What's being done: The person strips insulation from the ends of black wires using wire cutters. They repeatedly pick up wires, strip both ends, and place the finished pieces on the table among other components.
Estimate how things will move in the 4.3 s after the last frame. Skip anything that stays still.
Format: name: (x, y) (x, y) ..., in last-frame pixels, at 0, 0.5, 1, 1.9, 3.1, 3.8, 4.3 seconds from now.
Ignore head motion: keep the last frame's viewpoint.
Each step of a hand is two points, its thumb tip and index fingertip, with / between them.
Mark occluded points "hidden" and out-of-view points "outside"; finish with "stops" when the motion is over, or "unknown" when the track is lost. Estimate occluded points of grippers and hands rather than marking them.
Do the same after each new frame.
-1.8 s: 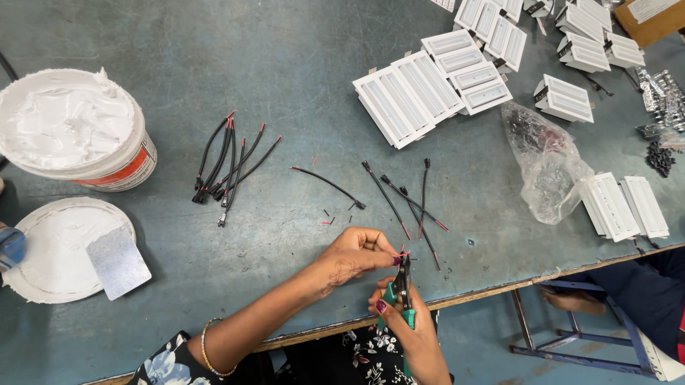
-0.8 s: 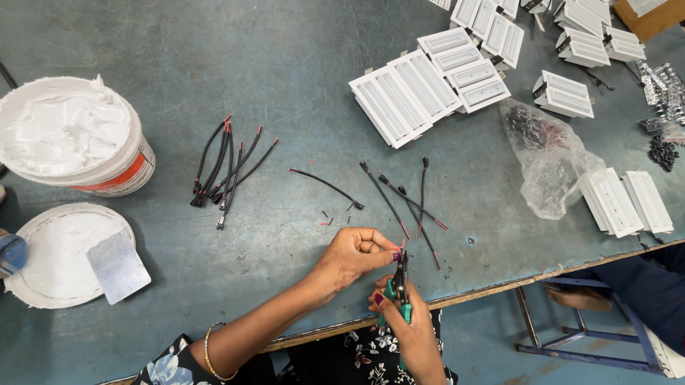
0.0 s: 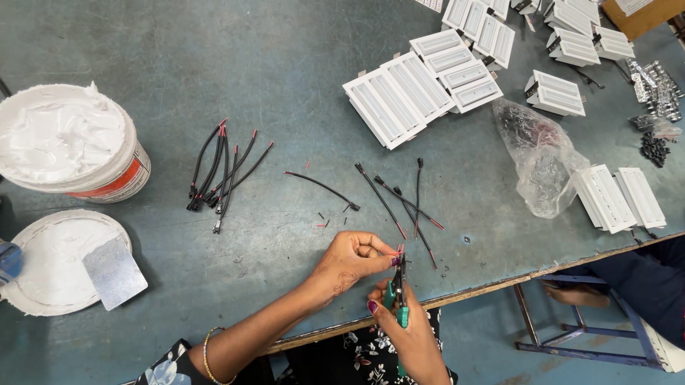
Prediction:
green-handled wire cutters: (398, 292) (397, 291) (402, 292) (444, 291) (401, 298) stops
short black wire with connector: (383, 255) (382, 253) (381, 253) (382, 274) (378, 266) stops
left hand: (392, 260)/(394, 258) (393, 261)/(393, 259) (391, 257)/(390, 258) (392, 282)/(387, 284) (384, 269)/(383, 270) stops
right hand: (374, 305)/(377, 290) (376, 303)/(382, 306) (387, 310)/(383, 291) (406, 286)/(418, 274) (387, 314)/(382, 298) (380, 318)/(381, 300) (382, 313)/(385, 311)

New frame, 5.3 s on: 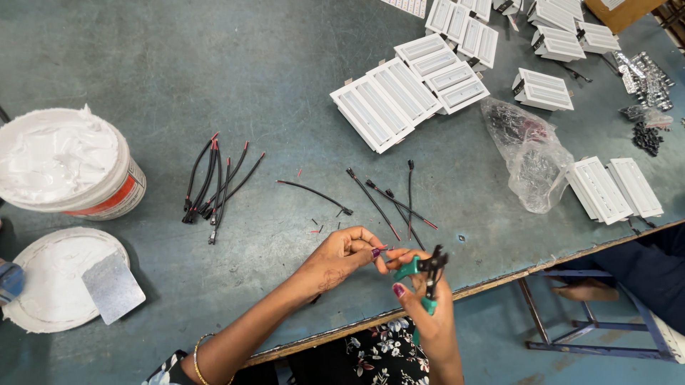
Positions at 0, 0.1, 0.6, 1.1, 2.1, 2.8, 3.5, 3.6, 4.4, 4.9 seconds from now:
green-handled wire cutters: (426, 278) (423, 280) (393, 291) (394, 293) (396, 291) (396, 294) (401, 293) (399, 294) (404, 295) (419, 292)
left hand: (375, 252)/(381, 251) (376, 254)/(380, 250) (382, 260)/(383, 257) (386, 259)/(388, 255) (387, 258)/(383, 253) (381, 258)/(384, 256) (385, 259)/(387, 256) (385, 259)/(388, 257) (390, 258)/(388, 258) (379, 260)/(388, 255)
right hand: (399, 290)/(402, 259) (398, 295)/(400, 263) (381, 311)/(373, 296) (381, 308)/(373, 290) (383, 302)/(376, 293) (383, 301)/(379, 301) (387, 303)/(383, 294) (385, 304)/(380, 294) (389, 299)/(388, 304) (414, 296)/(396, 297)

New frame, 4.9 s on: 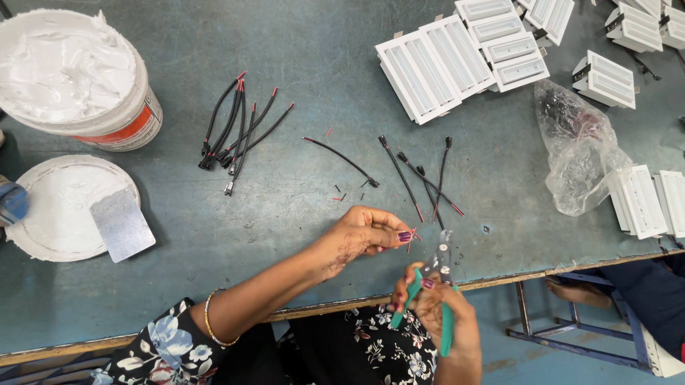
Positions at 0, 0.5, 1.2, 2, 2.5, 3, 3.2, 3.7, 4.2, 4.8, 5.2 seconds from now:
green-handled wire cutters: (435, 280) (418, 286) (426, 284) stops
left hand: (399, 241)/(408, 236) (409, 239)/(409, 237) (413, 245)/(413, 241) (407, 251)/(405, 247) (409, 254)/(403, 247) (407, 249)/(402, 243) (405, 250)/(402, 243) (402, 247)/(408, 247) (411, 249)/(417, 245) (409, 255)/(406, 254) (412, 254)/(413, 251)
right hand: (429, 284)/(410, 281) (398, 281)/(413, 271) (404, 278)/(425, 267) (404, 294)/(406, 292) (405, 293)/(412, 296) (406, 289)/(414, 296) (406, 287)/(414, 294) (409, 294)/(404, 298) (413, 296)/(406, 279) (411, 300)/(408, 299) (409, 296)/(414, 302)

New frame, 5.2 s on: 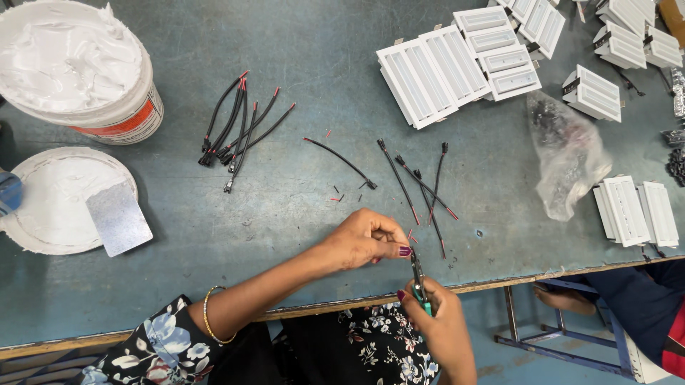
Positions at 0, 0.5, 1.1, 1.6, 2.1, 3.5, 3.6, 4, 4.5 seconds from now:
green-handled wire cutters: (418, 289) (431, 278) (464, 286) (468, 294) (414, 277) (406, 282) stops
left hand: (407, 255)/(408, 252) (405, 246)/(409, 244) (408, 252)/(411, 248) (407, 251)/(410, 248) (406, 237)/(410, 242) (411, 242)/(409, 243) (412, 242)/(410, 242) (412, 241)/(409, 241) (403, 241)/(405, 237)
right hand: (403, 297)/(407, 303) (418, 291)/(405, 272) (428, 292)/(440, 260) (420, 297)/(440, 266) (397, 288)/(394, 262) (390, 288)/(382, 287) (389, 287)/(383, 288) (393, 283)/(387, 286) (395, 279)/(398, 283)

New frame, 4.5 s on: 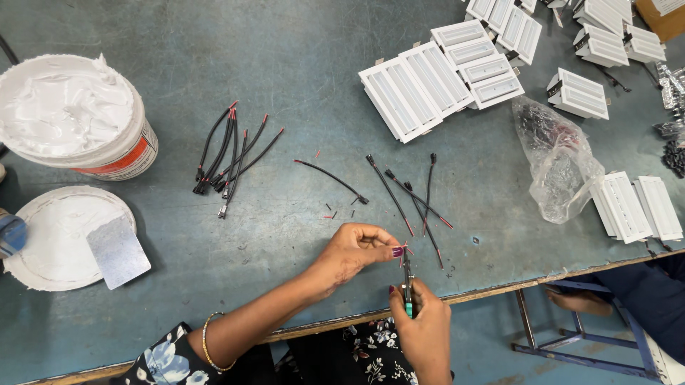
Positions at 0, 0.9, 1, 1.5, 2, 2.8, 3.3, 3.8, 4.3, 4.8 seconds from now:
green-handled wire cutters: (408, 291) (420, 291) (419, 294) (409, 295) (408, 296) (409, 294) (399, 293) (393, 253) (268, 160) (415, 253)
short black wire with connector: (375, 248) (376, 249) (376, 250) (376, 250) (376, 252) (360, 267) (359, 274) (353, 234) (203, 130) (206, 133)
left hand: (397, 252)/(400, 248) (396, 256)/(402, 253) (398, 259)/(404, 253) (401, 260)/(402, 255) (400, 261)/(398, 259) (395, 257)/(398, 256) (389, 241)/(395, 243) (328, 164)/(348, 168) (346, 170)/(368, 173) (344, 173)/(346, 162)
right hand: (393, 291)/(397, 294) (408, 309)/(391, 284) (400, 305)/(393, 284) (392, 306)/(387, 288) (392, 306)/(389, 300) (394, 296)/(390, 302) (388, 311)/(379, 278) (378, 276)/(360, 254) (241, 154)/(240, 155) (397, 257)/(396, 231)

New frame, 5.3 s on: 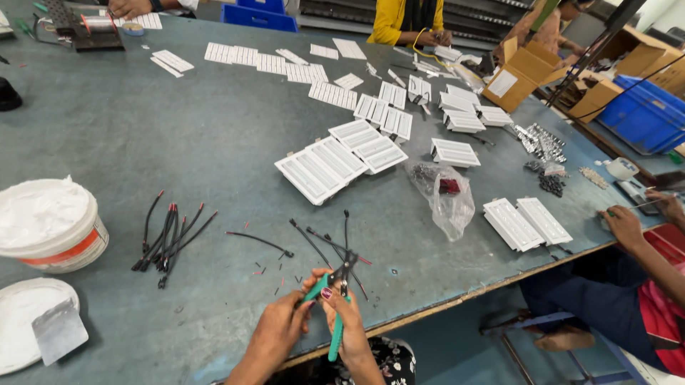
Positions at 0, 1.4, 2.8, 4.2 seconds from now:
green-handled wire cutters: (335, 282) (388, 244) stops
short black wire with connector: (260, 240) (269, 227) (300, 225) (310, 233)
short black wire with connector: (337, 246) (329, 243) (306, 232) (317, 234)
left hand: (308, 308)/(306, 300) (275, 229)/(269, 234) (305, 247)/(312, 242) (313, 254)/(322, 249)
right hand: (328, 290)/(316, 269) (316, 245)/(319, 230) (320, 275)/(316, 267) (319, 282)/(316, 277)

